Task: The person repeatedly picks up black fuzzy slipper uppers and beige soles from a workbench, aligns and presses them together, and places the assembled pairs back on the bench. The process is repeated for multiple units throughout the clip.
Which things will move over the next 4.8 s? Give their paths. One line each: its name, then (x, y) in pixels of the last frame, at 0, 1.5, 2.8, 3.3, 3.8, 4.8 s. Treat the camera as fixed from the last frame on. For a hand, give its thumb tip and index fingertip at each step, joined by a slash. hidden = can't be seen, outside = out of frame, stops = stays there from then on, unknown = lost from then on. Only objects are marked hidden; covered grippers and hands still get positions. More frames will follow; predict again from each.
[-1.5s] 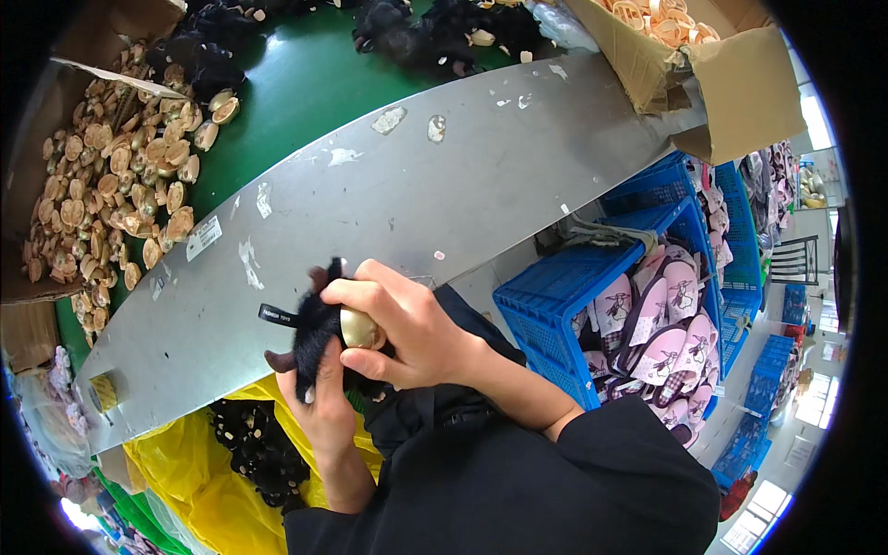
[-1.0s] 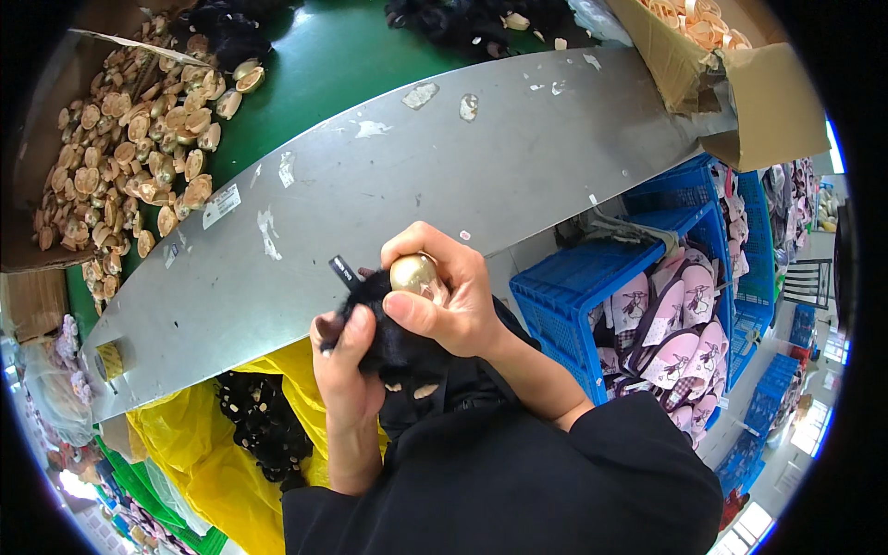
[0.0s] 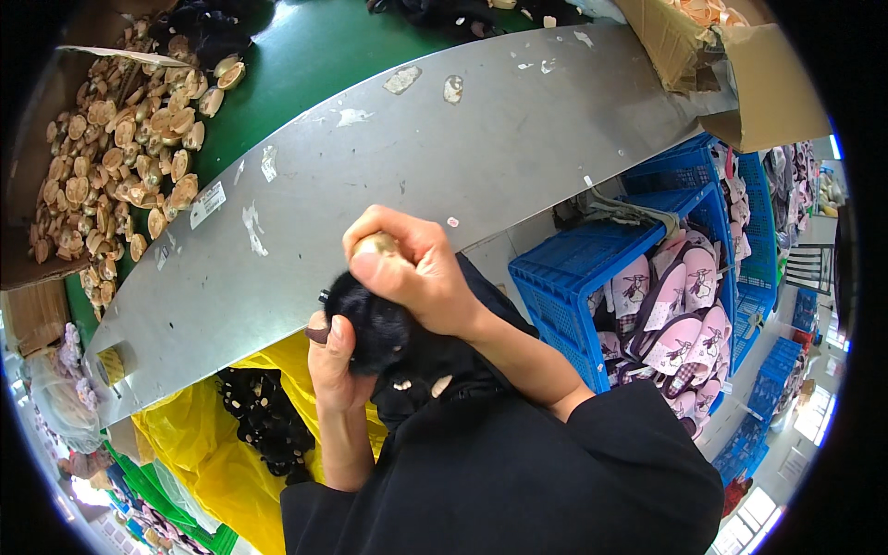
black fuzzy plush toy with horns: (375, 326) (358, 291) (396, 307) (405, 317) (406, 382) (416, 365)
gold plastic face piece: (376, 250) (397, 265) (429, 305) (420, 331) (416, 350) (408, 389)
left hand: (328, 320)/(358, 283) (353, 282)/(359, 268) (399, 308)/(381, 303) (391, 322)/(378, 297) (407, 395)/(377, 345) (406, 398)/(351, 329)
right hand: (355, 266)/(353, 266) (382, 277)/(385, 238) (444, 319)/(399, 261) (430, 364)/(415, 314) (415, 418)/(438, 384) (414, 413)/(432, 367)

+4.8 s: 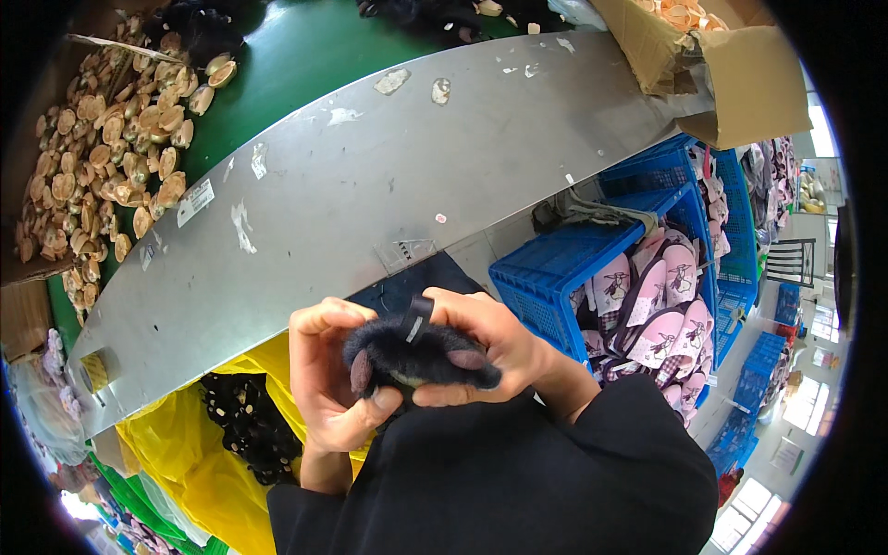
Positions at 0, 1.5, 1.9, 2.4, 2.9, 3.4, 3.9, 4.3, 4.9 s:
black fuzzy plush toy with horns: (413, 354) (423, 236) (424, 217) (382, 199) (350, 223) (332, 280) (313, 300) (307, 303) (340, 268)
beige slotted plastic cap: hidden hidden hidden hidden hidden outside (316, 263) (323, 280) (344, 289)
left hand: (405, 388)/(348, 319) (459, 270)/(392, 219) (427, 223)/(406, 200) (384, 203)/(361, 191) (350, 221)/(330, 216) (334, 284)/(312, 266) (337, 292)/(313, 275) (334, 294)/(311, 276) (374, 273)/(342, 250)
right hand: (413, 403)/(429, 357) (428, 259)/(422, 181) (454, 218)/(437, 171) outside outside outside (332, 255)/(279, 198) (337, 319)/(300, 226) (346, 279)/(353, 251)

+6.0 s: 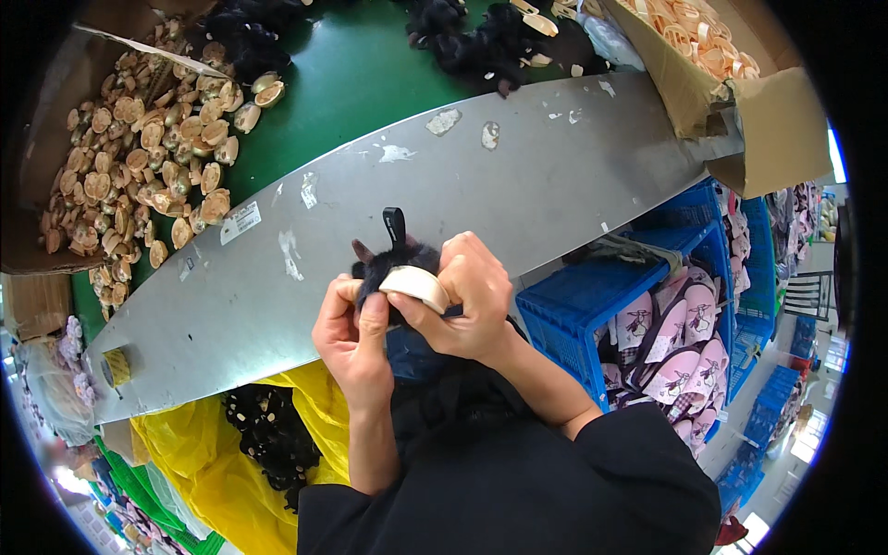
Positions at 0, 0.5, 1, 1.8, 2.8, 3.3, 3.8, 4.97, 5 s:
black fuzzy plush toy with horns: (391, 271) (411, 272) (429, 282) (295, 362) hidden hidden hidden hidden hidden
gold plastic face piece: hidden hidden hidden hidden (163, 210) (285, 217) (509, 80) (477, 275) (476, 276)
black fuzzy plush toy with horns: (434, 19) (434, 19) (434, 19) (434, 19) (434, 19) (434, 19) (434, 19) (382, 294) (379, 298)
left hand: (378, 292)/(378, 301) (415, 293)/(399, 306) (440, 307)/(425, 314) (270, 391)/(268, 384) (184, 223)/(165, 209) (271, 217)/(270, 202) (355, 283)/(350, 268) (363, 306)/(339, 252) (357, 313)/(334, 250)
right hand: (393, 292)/(449, 302) (409, 289)/(451, 302) (460, 262)/(445, 251) (333, 332)/(324, 276) (493, 225)/(492, 227) (449, 250)/(441, 209) (486, 58)/(481, 66) (423, 274)/(425, 260) (426, 275)/(427, 265)

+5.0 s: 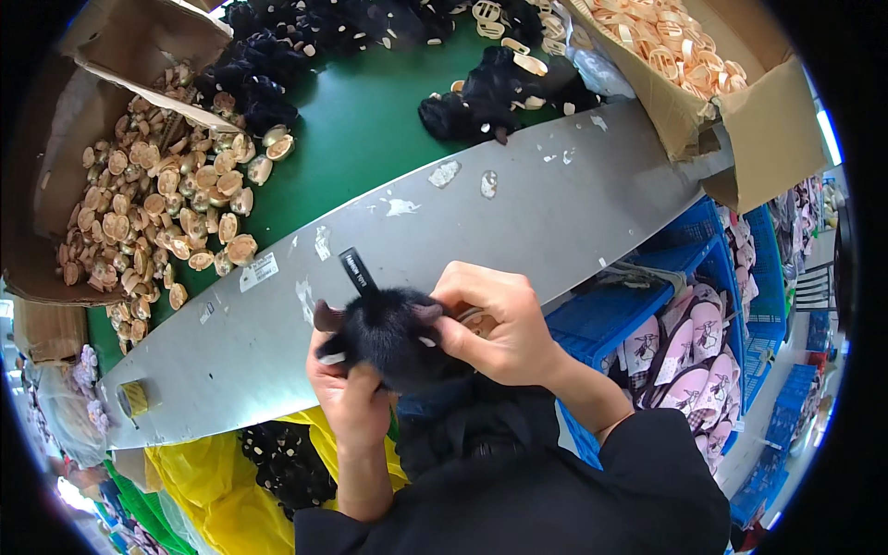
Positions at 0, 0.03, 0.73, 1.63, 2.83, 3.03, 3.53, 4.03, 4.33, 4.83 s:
gold plastic face piece: (476, 322) (476, 323) (469, 343) (460, 343) hidden hidden hidden hidden (511, 328) (463, 375)
black fuzzy plush toy with horns: (393, 340) (390, 343) (403, 376) (401, 389) (392, 413) (389, 415) (386, 403) (396, 410) (379, 399) (385, 396)
left hand: (375, 353)/(352, 304) (370, 360)/(347, 303) (383, 373)/(379, 330) (361, 388)/(372, 337) (342, 403)/(346, 364) (382, 445)/(363, 369) (390, 401)/(375, 359) (360, 399)/(365, 354) (331, 383)/(348, 353) (360, 384)/(372, 352)
right hand: (428, 323)/(430, 310) (430, 324)/(432, 315) (426, 341)/(431, 349) (415, 346)/(429, 350) (405, 369)/(409, 358) (400, 375)/(404, 364) (407, 369)/(410, 356) (422, 373)/(432, 369) (499, 332)/(490, 303) (445, 382)/(437, 355)

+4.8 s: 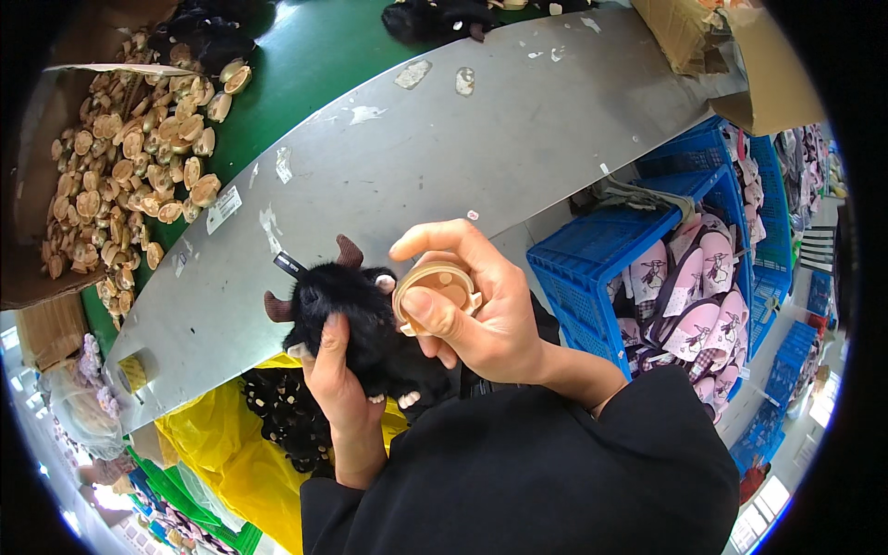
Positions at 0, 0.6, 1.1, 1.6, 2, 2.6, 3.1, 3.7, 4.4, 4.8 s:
gold plastic face piece: (436, 294) (424, 298) (396, 305) (432, 328) (432, 298) (410, 270) (418, 291) (453, 249) (436, 137) (358, 232)
black fuzzy plush toy with horns: (357, 327) (357, 331) (343, 305) (382, 330) (387, 347) (406, 345) (379, 308) (395, 276) (382, 177) (336, 264)
left hand: (324, 315)/(339, 277) (336, 319)/(329, 283) (346, 311)/(342, 281) (375, 338)/(382, 297) (354, 338)/(362, 289) (363, 358)/(369, 292) (381, 322)/(367, 278) (412, 275)/(389, 244) (402, 165)/(358, 166) (336, 239)/(314, 221)
right hand: (411, 303)/(403, 271) (390, 301)/(405, 265) (374, 337)/(363, 270) (380, 352)/(404, 300) (384, 335)/(394, 283) (376, 310)/(382, 286) (419, 282)/(400, 266) (400, 266)/(431, 217) (388, 109)/(397, 82) (374, 232)/(360, 173)

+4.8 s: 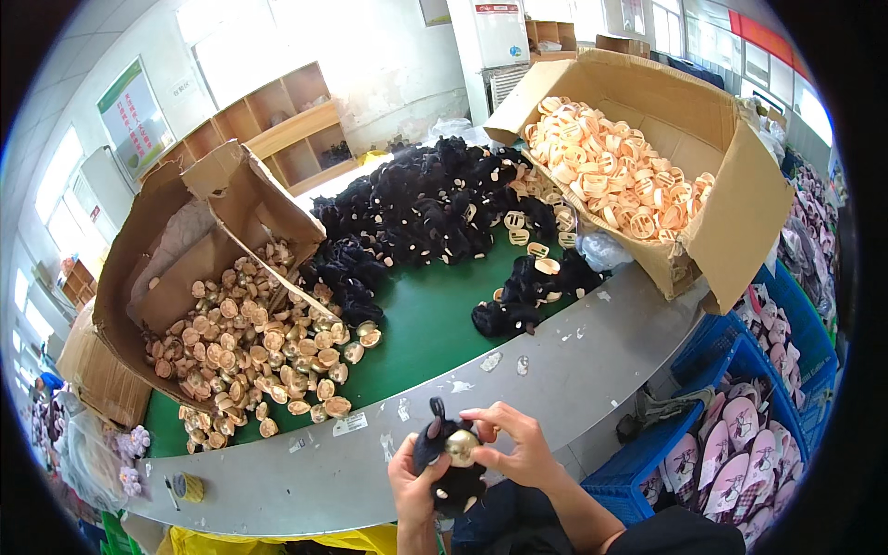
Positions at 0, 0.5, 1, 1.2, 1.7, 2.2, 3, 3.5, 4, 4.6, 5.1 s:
gold plastic face piece: (462, 448) (489, 493) (472, 507) (480, 510) (476, 525) (488, 524) hidden hidden hidden hidden hidden
black fuzzy plush toy with horns: (447, 463) (470, 499) (464, 501) (473, 504) (470, 509) (471, 516) (475, 540) (479, 550) (480, 537) (472, 530) (476, 506)
left hand: (450, 450)/(436, 440) (475, 494)/(469, 476) (455, 494)/(455, 480) (465, 501)/(459, 488) (460, 513)/(459, 496) (476, 529)/(451, 509) (473, 536)/(461, 528) outside/(462, 539) (483, 547)/(467, 523) (473, 532)/(453, 520) (471, 503)/(456, 500)
right hand: (471, 448)/(466, 419) (510, 488)/(473, 479) (481, 518)/(473, 492) (489, 523)/(484, 480) (477, 532)/(482, 496) (493, 543)/(482, 510) (485, 546)/(491, 532) outside/(497, 546) outside/(491, 530) (478, 536)/(489, 522) (490, 517)/(498, 495)

